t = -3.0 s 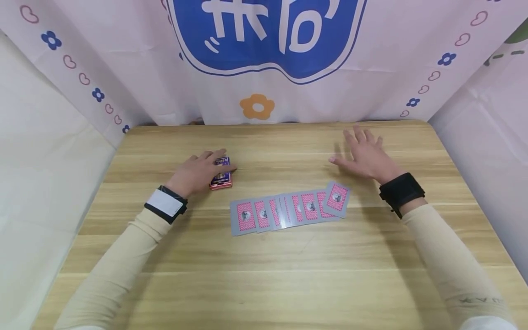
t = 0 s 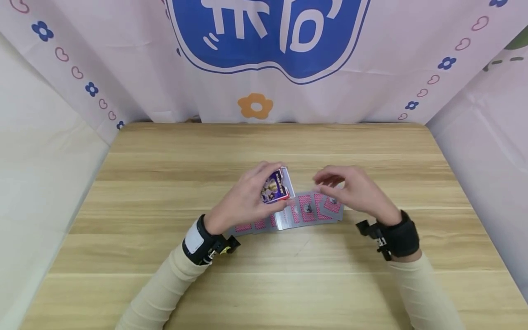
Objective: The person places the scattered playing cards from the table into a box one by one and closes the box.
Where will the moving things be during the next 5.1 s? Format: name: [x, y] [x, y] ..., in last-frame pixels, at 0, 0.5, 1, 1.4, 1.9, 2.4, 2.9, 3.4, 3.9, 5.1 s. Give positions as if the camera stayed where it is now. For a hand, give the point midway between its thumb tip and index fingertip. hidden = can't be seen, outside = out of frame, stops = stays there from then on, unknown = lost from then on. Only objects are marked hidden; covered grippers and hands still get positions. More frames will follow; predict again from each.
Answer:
purple playing card box: [275, 187] [274, 188] [277, 191] [278, 194] [279, 196] [280, 198] [280, 198] [286, 203] stops
pink-backed playing card: [332, 204] [334, 200] [341, 194] [345, 193] [320, 182] [307, 184] [296, 190] [298, 198] hidden hidden
left hand: [280, 184] [279, 186] [282, 190] [284, 193] [286, 195] [288, 195] [287, 194] [291, 200] stops
right hand: [307, 187] [334, 192] [343, 193] [341, 187] [319, 180] [305, 184] [298, 187] [292, 200] unknown

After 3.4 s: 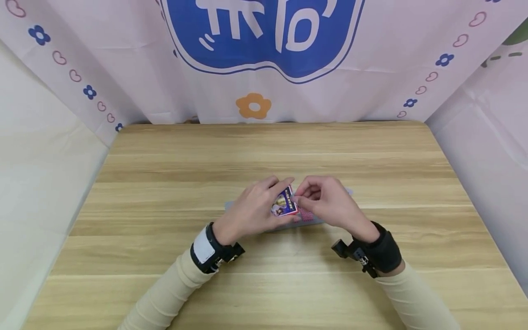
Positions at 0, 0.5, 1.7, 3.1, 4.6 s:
pink-backed playing card: hidden hidden [339, 200] [322, 194] [296, 196]

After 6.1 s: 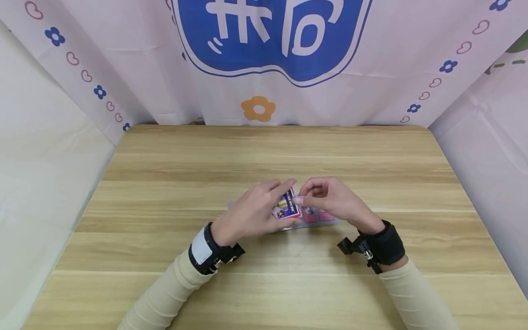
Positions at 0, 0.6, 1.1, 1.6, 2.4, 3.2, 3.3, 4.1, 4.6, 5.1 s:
pink-backed playing card: [325, 215] [325, 215] [325, 208] [325, 209] [327, 214] [317, 194] [317, 194] [305, 194] [297, 197] [297, 201]
right hand: [292, 199] [310, 196] [315, 202] [317, 203] [322, 208] [307, 187] [306, 187] [292, 190] [292, 193] [289, 199]

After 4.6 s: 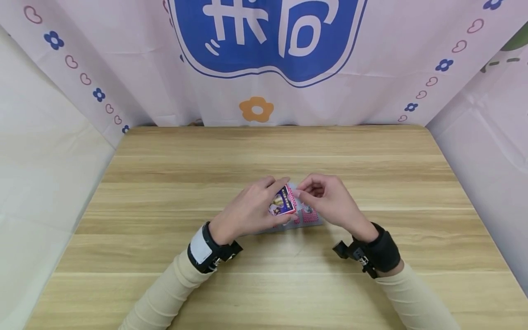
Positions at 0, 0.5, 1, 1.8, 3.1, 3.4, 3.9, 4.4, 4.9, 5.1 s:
pink-backed playing card: [309, 214] [309, 214] [309, 214] [310, 210] [314, 202] [312, 194] [303, 190] [293, 194] [291, 201] [292, 201]
right hand: [290, 193] [287, 198] [286, 198] [302, 201] [307, 197] [303, 187] [295, 186] [296, 183] [288, 194] [289, 195]

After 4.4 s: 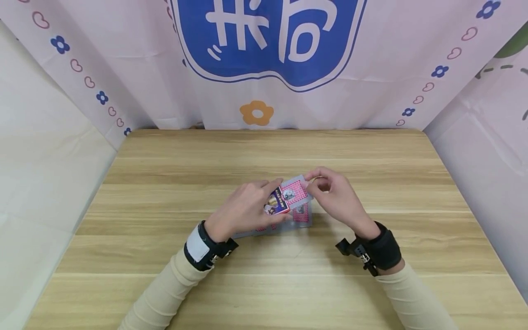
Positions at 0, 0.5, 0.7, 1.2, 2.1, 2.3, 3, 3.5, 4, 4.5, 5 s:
pink-backed playing card: [301, 214] [301, 214] [301, 214] [301, 214] [301, 209] [303, 212] [302, 209] [305, 195] [298, 193] [289, 196] [289, 202]
right hand: [295, 185] [288, 195] [289, 197] [284, 203] [294, 207] [296, 210] [295, 201] [301, 184] [296, 185] [287, 191] [285, 199]

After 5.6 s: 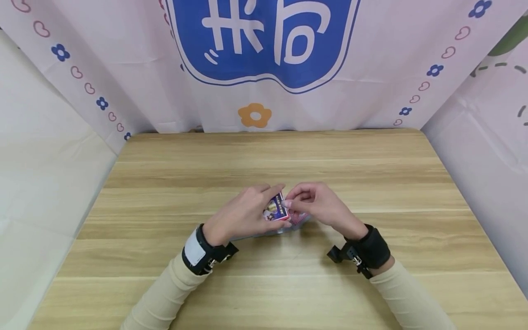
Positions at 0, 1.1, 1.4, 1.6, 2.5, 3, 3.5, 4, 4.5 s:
purple playing card box: [276, 209] [267, 202] [267, 203] [266, 203] [271, 205] stops
pink-backed playing card: [299, 217] [300, 212] [300, 214] [298, 209] [288, 199] [286, 204] [286, 204] hidden hidden
left hand: [280, 206] [272, 199] [272, 200] [272, 200] [276, 202] stops
right hand: [280, 203] [302, 216] [304, 213] [299, 203] [286, 194] [282, 200] [279, 203] [278, 202] [292, 198]

